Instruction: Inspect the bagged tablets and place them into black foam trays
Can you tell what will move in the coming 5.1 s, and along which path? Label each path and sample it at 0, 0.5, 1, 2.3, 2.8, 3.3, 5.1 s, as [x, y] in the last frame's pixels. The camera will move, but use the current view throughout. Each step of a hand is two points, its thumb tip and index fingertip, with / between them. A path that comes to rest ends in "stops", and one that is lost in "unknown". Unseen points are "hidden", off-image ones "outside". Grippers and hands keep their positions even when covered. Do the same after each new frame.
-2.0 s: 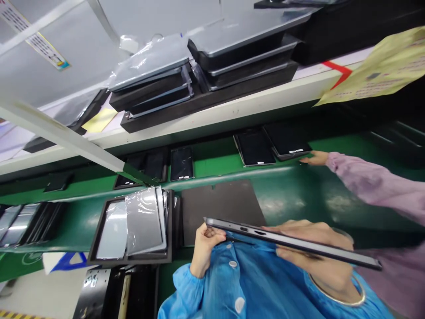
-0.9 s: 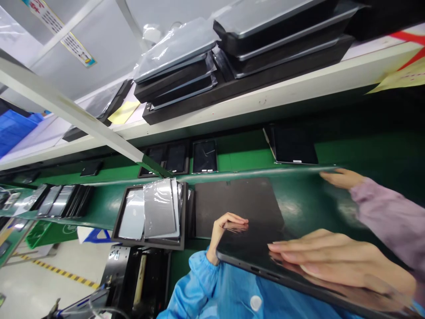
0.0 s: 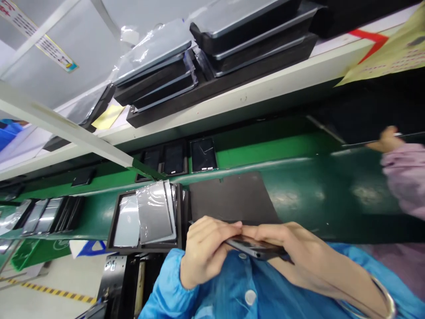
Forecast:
gray bagged tablet: [249, 246] [251, 242] [286, 255] [285, 248] [273, 240] [245, 217] [262, 243]
left hand: [232, 243]/[244, 232] [201, 244]/[189, 239] [201, 251]/[206, 248] [239, 243]/[244, 234] [234, 235]/[235, 232] [216, 224]/[216, 225] [219, 235]/[220, 234]

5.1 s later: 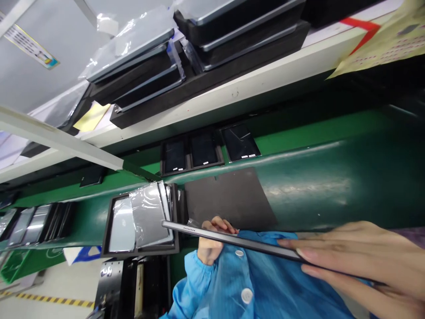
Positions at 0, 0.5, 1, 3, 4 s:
gray bagged tablet: [259, 245] [250, 232] [241, 217] [263, 227] [252, 201]

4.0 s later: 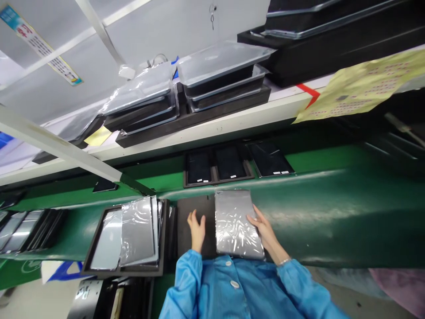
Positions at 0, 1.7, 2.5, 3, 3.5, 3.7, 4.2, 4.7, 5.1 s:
gray bagged tablet: [237, 223] [314, 216] [337, 204] stops
black foam sheet: [203, 226] [262, 220] [295, 216] stops
two-slot black foam tray: [214, 166] [214, 166] [235, 155] [244, 151] [218, 202] [218, 210] [219, 221] stops
blue-gray bagged tablet: [270, 159] [270, 159] hidden hidden [270, 141] [234, 168] [220, 193] [211, 191] [165, 164]
bagged tablet with white labels: [199, 167] [199, 167] [218, 155] [228, 148] [196, 202] [197, 210] [199, 222] [195, 218] [194, 220]
bagged tablet with white label: [230, 163] [230, 163] [251, 143] [265, 130] [236, 187] [223, 200] hidden hidden hidden
left hand: [203, 215]/[197, 209] [249, 225]/[245, 218] unknown
right hand: [247, 209]/[246, 204] [284, 215]/[286, 205] unknown

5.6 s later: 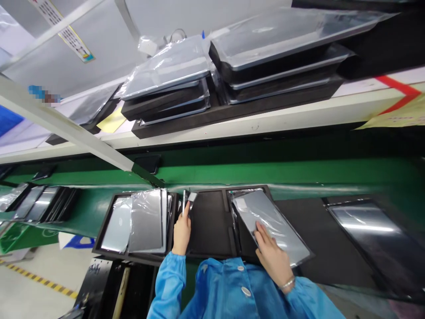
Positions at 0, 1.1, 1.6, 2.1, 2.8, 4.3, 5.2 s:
bagged tablet with white labels: [187, 208] [207, 201] [207, 201] [207, 201] hidden hidden hidden
blue-gray bagged tablet: [149, 165] [148, 162] [165, 164] [190, 168] [214, 214] [217, 221] [197, 213]
left hand: [187, 219]/[188, 203] [156, 159]/[156, 161] unknown

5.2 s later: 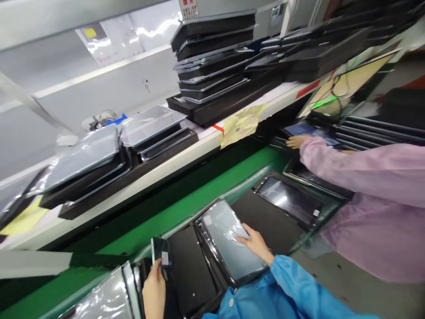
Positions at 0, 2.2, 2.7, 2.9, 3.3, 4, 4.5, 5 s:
blue-gray bagged tablet: [231, 241] hidden [221, 269] [234, 266] [241, 274] outside outside outside
blue-gray bagged tablet: [161, 266] [175, 281] [171, 266] [179, 257] [229, 249] [235, 312] [231, 312] [222, 313]
left hand: [158, 267]/[163, 260] [186, 290]/[173, 272] [204, 298]/[175, 267] [209, 305]/[179, 266] [205, 315]/[185, 282] outside outside outside

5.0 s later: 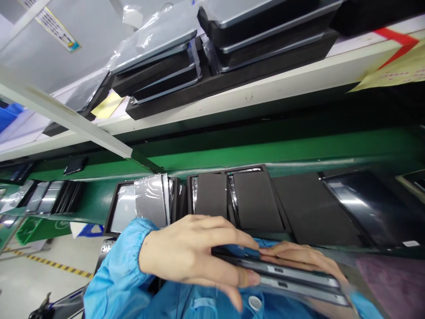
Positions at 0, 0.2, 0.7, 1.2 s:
blue-gray bagged tablet: [282, 285] [276, 270] [265, 266] [271, 248]
blue-gray bagged tablet: [279, 266] [276, 254] [272, 250] [279, 226]
left hand: [249, 306]/[255, 280] outside/[250, 264] [234, 249]/[263, 264] [243, 257]/[269, 240]

